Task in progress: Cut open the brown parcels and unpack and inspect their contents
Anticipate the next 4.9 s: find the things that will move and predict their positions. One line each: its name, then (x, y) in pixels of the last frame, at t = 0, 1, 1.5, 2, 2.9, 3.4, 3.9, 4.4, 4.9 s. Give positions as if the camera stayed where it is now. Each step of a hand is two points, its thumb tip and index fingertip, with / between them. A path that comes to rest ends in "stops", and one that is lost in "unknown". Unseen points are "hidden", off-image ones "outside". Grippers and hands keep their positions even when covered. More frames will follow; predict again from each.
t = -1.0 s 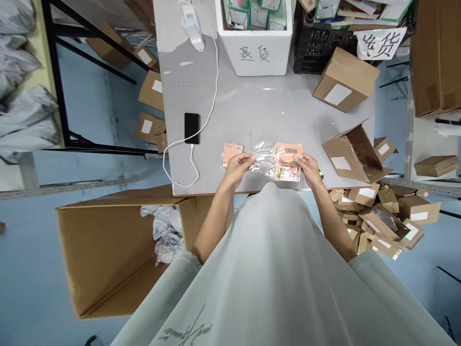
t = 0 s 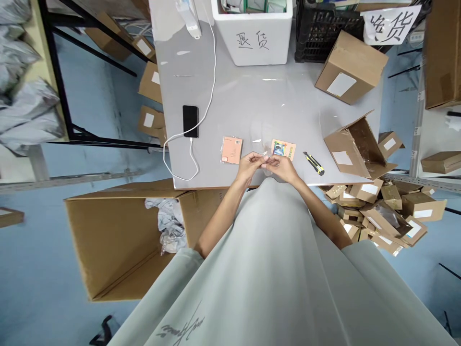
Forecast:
peach booklet with red picture: (268, 164) (271, 161) (272, 168) (266, 161) (257, 168) (252, 166) (260, 169) (286, 162) (283, 162)
clear plastic wrapper: (267, 162) (271, 160) (266, 165) (272, 155) (272, 161) (274, 162) (276, 167) (249, 157) (246, 146)
left hand: (269, 157)/(261, 159) (258, 164)/(252, 165) (269, 168)/(261, 166) (263, 162)/(254, 164) (244, 162)/(242, 151) (239, 159)/(238, 150) (249, 161)/(247, 153) (225, 153)/(223, 156) (230, 146)/(225, 147)
right hand: (258, 166)/(266, 165) (287, 157)/(291, 161) (270, 162)/(277, 164) (289, 153)/(293, 148) (301, 153)/(305, 155) (309, 150)/(305, 149) (273, 172)/(274, 168) (292, 162)/(299, 163) (289, 157)/(294, 159)

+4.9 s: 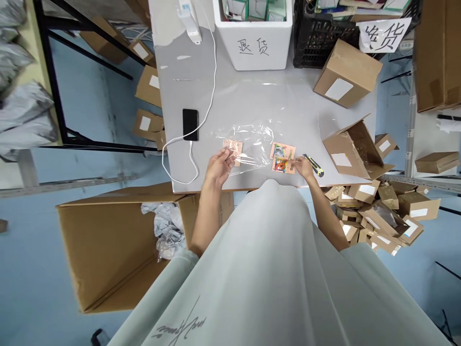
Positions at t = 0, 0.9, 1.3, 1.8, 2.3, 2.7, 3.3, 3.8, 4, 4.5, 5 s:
peach booklet with red picture: (284, 164) (288, 165) (290, 165) (290, 165) (290, 165) (284, 163) (279, 163) (277, 160) (274, 161) (273, 162) (270, 163)
peach booklet with dark green picture: (233, 151) (233, 151) (233, 151) (233, 151) (233, 151) (233, 151) (233, 151) (234, 152) (235, 152) (249, 157) (256, 154)
clear plastic wrapper: (249, 149) (313, 159) (344, 158) (372, 150) (362, 149) stops
clear plastic wrapper: (232, 151) (232, 151) (232, 151) (232, 151) (232, 151) (232, 151) (232, 151) (234, 152) (234, 152) (254, 158) (267, 157)
left hand: (231, 149)/(227, 150) (308, 173)/(311, 155) (324, 158)/(329, 154) (357, 151)/(367, 149) (319, 133)/(324, 132) (273, 162)/(275, 155) (270, 168)/(268, 158) unknown
right hand: (289, 159)/(294, 161) (304, 159)/(305, 156) (323, 169)/(338, 153) (356, 156)/(354, 155) (351, 160)/(352, 161) (299, 166)/(299, 163) (290, 164)/(289, 161) (287, 159)/(285, 156) (280, 159)/(278, 157) (250, 161)/(259, 157) (284, 147)/(287, 153)

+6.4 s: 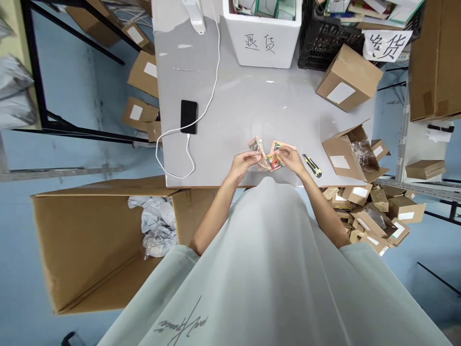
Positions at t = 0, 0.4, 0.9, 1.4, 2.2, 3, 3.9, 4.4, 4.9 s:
peach booklet with dark green picture: (259, 153) (265, 158) (267, 159) (272, 155) (281, 152) (302, 139) (287, 144) (272, 156) (257, 158)
clear plastic wrapper: (259, 154) (264, 158) (266, 159) (266, 156) (272, 151) (281, 137) (272, 138) (286, 136) (338, 151)
left hand: (262, 158)/(259, 154) (261, 160)/(263, 158) (266, 155)/(268, 155) (256, 153)/(255, 153) (258, 145)/(256, 148) (229, 146)/(233, 154) (267, 158)/(266, 154) (260, 157)/(257, 155) (264, 156)/(260, 150)
right hand: (275, 152)/(276, 151) (268, 160)/(269, 162) (269, 163)/(270, 164) (276, 158)/(279, 159) (287, 156)/(291, 159) (306, 146)/(310, 151) (294, 156)/(293, 154) (318, 142)/(311, 150) (340, 149)/(334, 153)

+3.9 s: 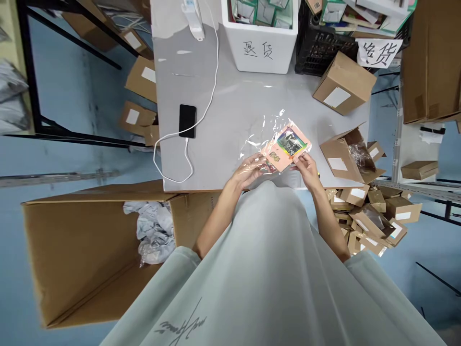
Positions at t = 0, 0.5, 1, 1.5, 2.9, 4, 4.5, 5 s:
peach booklet with dark green picture: (286, 147) (271, 159) (256, 161) (256, 160) (256, 160) (259, 159) (260, 158) (258, 155)
clear plastic wrapper: (272, 141) (286, 139) (336, 153) (320, 178) (351, 151) (355, 149) stops
left hand: (267, 161)/(266, 156) (260, 160)/(257, 158) (263, 159)/(259, 153) (306, 184)/(312, 167) (348, 161)/(350, 156) (262, 163)/(259, 152) (258, 166)/(259, 158) (250, 159)/(254, 155)
right hand: (294, 158)/(292, 157) (316, 144)/(310, 153) (338, 151)/(332, 155) (328, 183)/(332, 180) (342, 157)/(339, 155) (312, 167)/(309, 160) (281, 172)/(279, 166) (260, 163)/(263, 161)

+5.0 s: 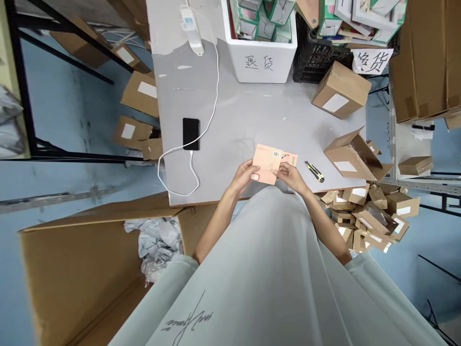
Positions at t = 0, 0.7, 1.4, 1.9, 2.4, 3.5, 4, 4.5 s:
peach booklet with dark green picture: (267, 163) (287, 159) (298, 165) (299, 158) (305, 167) (292, 163) (284, 165) (292, 165)
left hand: (260, 168)/(262, 164) (282, 165)/(270, 150) (292, 165)/(284, 165) (291, 164)/(284, 163) (300, 169)/(293, 157) (284, 156)/(282, 155) (283, 161)/(274, 160) (284, 162)/(283, 159)
right hand: (271, 171)/(272, 168) (304, 160)/(297, 149) (306, 163)/(305, 163) (307, 163)/(306, 163) (299, 157)/(289, 166) (303, 169)/(299, 166) (300, 163)/(294, 168) (295, 166)/(294, 169)

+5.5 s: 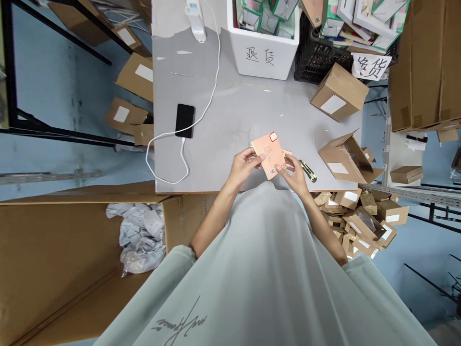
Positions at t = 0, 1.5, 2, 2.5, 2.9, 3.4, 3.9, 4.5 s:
peach booklet with red picture: (272, 165) (272, 165) (272, 165) (272, 165) (272, 165) (278, 168) (283, 154) (289, 152)
peach booklet with dark green picture: (269, 155) (331, 124) (349, 54) outside outside hidden hidden hidden
right hand: (275, 167)/(282, 156) (347, 132)/(329, 136) (365, 62)/(350, 75) (358, 13)/(358, 15) (294, 148)/(295, 147) (284, 167)/(286, 165) (290, 159)/(290, 156) (299, 154)/(292, 154)

